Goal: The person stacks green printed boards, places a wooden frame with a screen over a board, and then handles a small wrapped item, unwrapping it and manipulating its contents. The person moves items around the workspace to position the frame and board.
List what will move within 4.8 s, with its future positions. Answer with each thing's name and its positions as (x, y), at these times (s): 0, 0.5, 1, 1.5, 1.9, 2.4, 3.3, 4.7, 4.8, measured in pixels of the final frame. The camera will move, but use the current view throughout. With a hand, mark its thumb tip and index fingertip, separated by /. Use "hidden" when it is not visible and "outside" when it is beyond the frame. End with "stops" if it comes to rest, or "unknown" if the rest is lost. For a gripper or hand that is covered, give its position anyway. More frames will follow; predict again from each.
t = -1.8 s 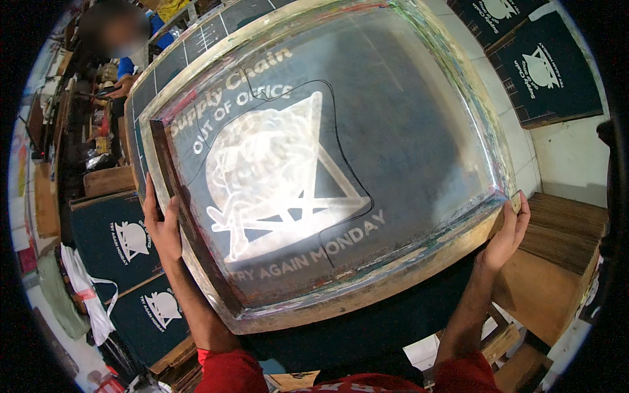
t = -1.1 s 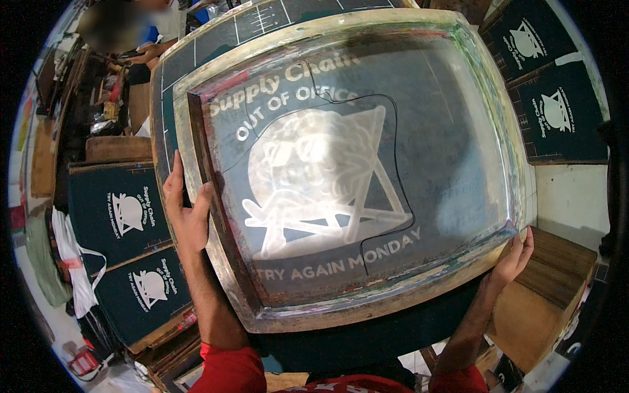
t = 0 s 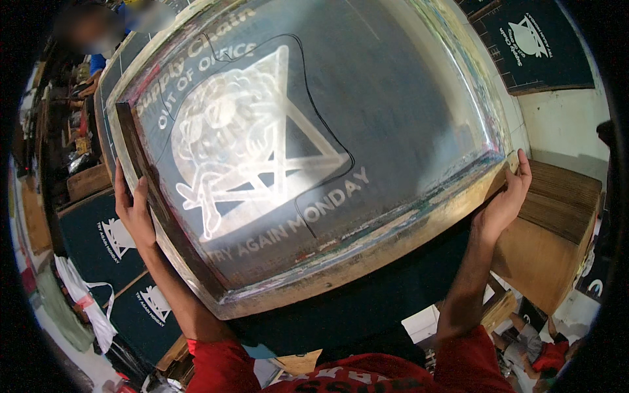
wooden screen printing frame: (305, 128) (321, 140) (326, 140) (312, 143) (321, 139) (300, 146) (285, 142) (283, 135) (283, 133)
left hand: (140, 177)/(120, 158) (135, 174)/(118, 156) (134, 173)/(117, 154) (137, 171)/(120, 154) (137, 172)/(119, 155) (139, 171)/(122, 154) (158, 168)/(127, 153) (160, 177)/(126, 157) (161, 177)/(127, 157)
right hand: (511, 170)/(519, 150) (508, 164)/(515, 144) (506, 162)/(514, 143) (509, 162)/(515, 143) (509, 162)/(515, 144) (510, 160)/(516, 142) (524, 152)/(521, 136) (526, 157)/(524, 140) (526, 157)/(526, 141)

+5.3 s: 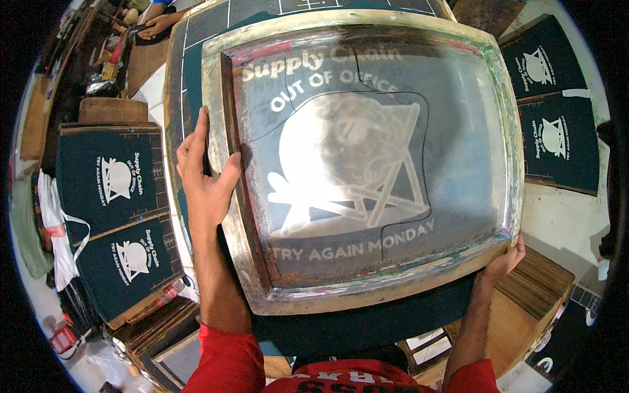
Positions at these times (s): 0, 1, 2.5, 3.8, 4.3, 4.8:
wooden screen printing frame: (371, 162) (401, 155) (391, 153) (381, 154) stops
left hand: (235, 160)/(203, 112) (217, 223)/(184, 207) (258, 283)/(213, 261) (425, 177)/(382, 160) (439, 99)/(415, 81) (437, 31)/(402, 13)
right hand: (512, 246)/(518, 233) (475, 247)/(470, 238) (468, 241)/(463, 236) (530, 246)/(526, 248) (530, 179)/(524, 177) (508, 50)/(503, 53)

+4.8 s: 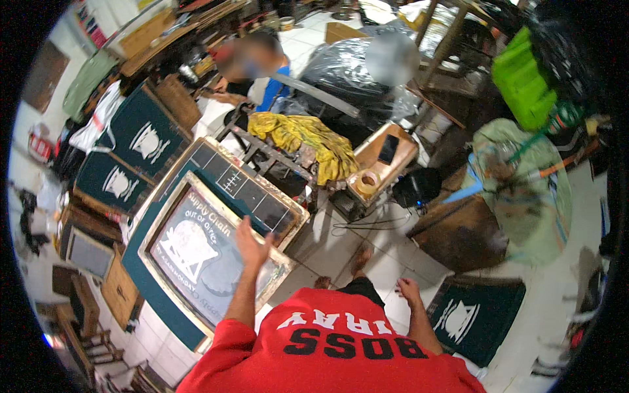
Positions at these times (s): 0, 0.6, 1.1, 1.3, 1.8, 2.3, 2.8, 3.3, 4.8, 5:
hinged metal clamp bar: (314, 93) (310, 94) (308, 94) (272, 107) (244, 159) (243, 165) (246, 165) (247, 165) (253, 162) (253, 162)
stained yellow rag: (307, 142) (307, 142) (307, 142) (307, 142) (310, 145) (388, 113) (309, 167) (325, 164) stops
left hand: (269, 236)/(247, 218) (222, 317)/(223, 320) (262, 196)/(269, 190) (298, 143)/(300, 144) (293, 186)/(284, 186) (290, 194)/(274, 191) (288, 199)/(270, 195) (290, 201)/(270, 196) (257, 380)/(247, 376) outside
right hand: (397, 279)/(397, 279) (353, 110)/(356, 112) (347, 109)/(350, 108) (339, 128)/(333, 131) (326, 158)/(325, 143) (418, 70)/(410, 68) (326, 172)/(331, 147) (339, 191)/(336, 188) (249, 327)/(245, 332) (202, 335)/(200, 338)

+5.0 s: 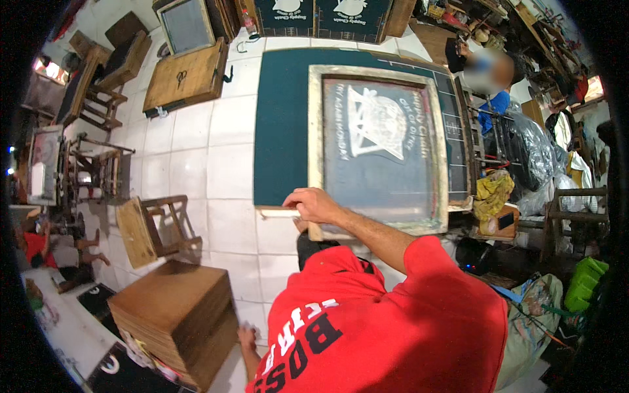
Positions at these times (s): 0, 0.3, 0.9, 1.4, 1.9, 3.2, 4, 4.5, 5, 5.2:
hinged metal clamp bar: (470, 136) (470, 136) (470, 136) (470, 136) (470, 136) (468, 141) (461, 137) (454, 134) (456, 131) (456, 125)
left hand: (253, 329)/(246, 320) (230, 326)/(227, 319) (144, 165)/(145, 159) (239, 78)/(242, 63) (312, 78)/(322, 52) (448, 134)/(468, 127) (457, 125)/(456, 125) (450, 123)/(451, 125) (446, 121)/(452, 123) (402, 98)/(419, 89)
right hand: (298, 205)/(287, 205) (241, 192)/(230, 191) (301, 212)/(302, 212) (325, 210)/(319, 208) (316, 220)/(311, 222) (301, 211)/(300, 219) (309, 210)/(306, 215) stops

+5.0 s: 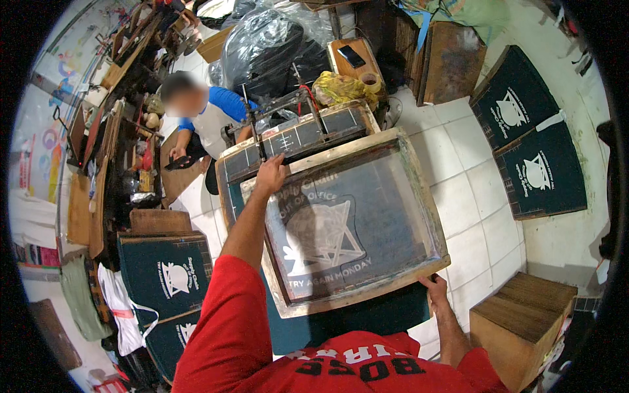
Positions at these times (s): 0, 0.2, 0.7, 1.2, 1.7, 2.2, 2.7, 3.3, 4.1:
wooden screen printing frame: (346, 222) (345, 221) (344, 225) (346, 221) (349, 219) (348, 219) (344, 218) (341, 218) (343, 201)
left hand: (283, 165)/(280, 155) (278, 223)/(260, 207) (305, 311)/(280, 299) (301, 308)/(279, 296) (304, 304)/(277, 291) (303, 303)/(278, 290) (300, 304)/(277, 291) (297, 303)/(272, 288) (400, 367)/(395, 366)
right hand: (420, 276)/(422, 272) (420, 275)/(422, 272) (424, 267)/(426, 264) (424, 260)/(422, 259) (426, 254)/(435, 251) (435, 248)/(449, 237) (434, 252)/(447, 240) (439, 248)/(449, 237) (451, 323)/(452, 319)

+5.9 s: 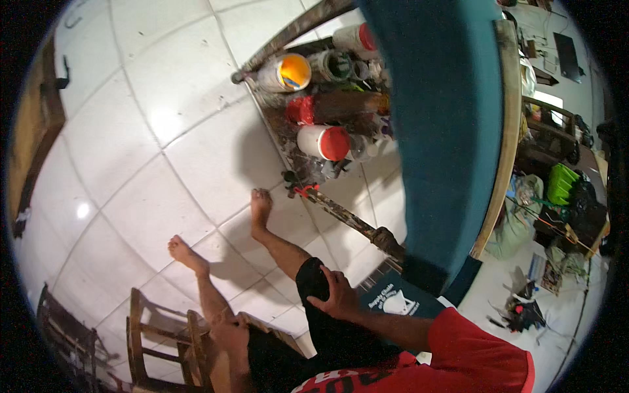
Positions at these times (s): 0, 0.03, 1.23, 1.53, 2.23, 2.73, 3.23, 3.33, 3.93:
stained yellow rag: (515, 138) (515, 138) (515, 138) (515, 138) (519, 131) (549, 140) (552, 122) (539, 116) (554, 131)
left hand: (234, 317)/(221, 310) (240, 314)/(226, 309) (302, 310)/(286, 296) (361, 280)/(354, 268) (406, 239)/(396, 235) (438, 232)/(428, 225) (447, 222)/(440, 216) (448, 223)/(443, 217) (485, 204)/(480, 199)
right hand: (310, 299)/(324, 265) (311, 298)/(325, 264) (412, 267)/(406, 261) (450, 232)/(444, 228) (508, 130)/(505, 125) (544, 133)/(539, 125) (546, 113)/(541, 102) (532, 111)/(525, 100) (549, 131)/(542, 120)

